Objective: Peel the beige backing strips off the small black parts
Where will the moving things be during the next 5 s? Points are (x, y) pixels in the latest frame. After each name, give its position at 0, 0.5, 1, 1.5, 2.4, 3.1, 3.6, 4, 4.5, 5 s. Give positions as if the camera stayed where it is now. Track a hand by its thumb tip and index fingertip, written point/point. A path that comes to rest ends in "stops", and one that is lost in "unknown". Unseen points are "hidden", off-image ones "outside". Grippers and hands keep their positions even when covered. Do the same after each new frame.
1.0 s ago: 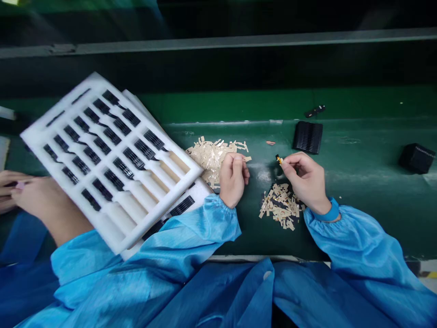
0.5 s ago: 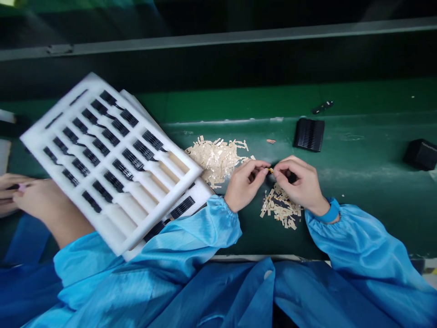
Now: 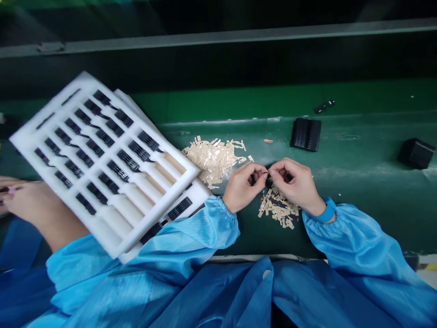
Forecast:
small black part: (268, 172) (268, 171) (259, 164) (265, 168) (289, 152) (307, 141) (275, 148) (278, 163) (273, 164) (274, 164)
stack of thin black parts: hidden hidden hidden hidden (256, 178) (256, 177) (263, 168) (268, 166) stops
left hand: (265, 176)/(267, 175) (263, 171)/(263, 171) (256, 166)/(253, 164) (260, 168)/(258, 167) (270, 179)/(268, 171) (266, 176)/(268, 172) (269, 174)/(264, 169) (266, 174)/(266, 164) stops
right hand: (273, 171)/(272, 174) (275, 168)/(275, 170) (270, 168)/(263, 167) (271, 169)/(262, 167) (300, 150)/(294, 158) (306, 152)/(306, 135) (272, 173)/(279, 149) (276, 168)/(279, 168) (274, 169)/(277, 171) (274, 169)/(276, 171)

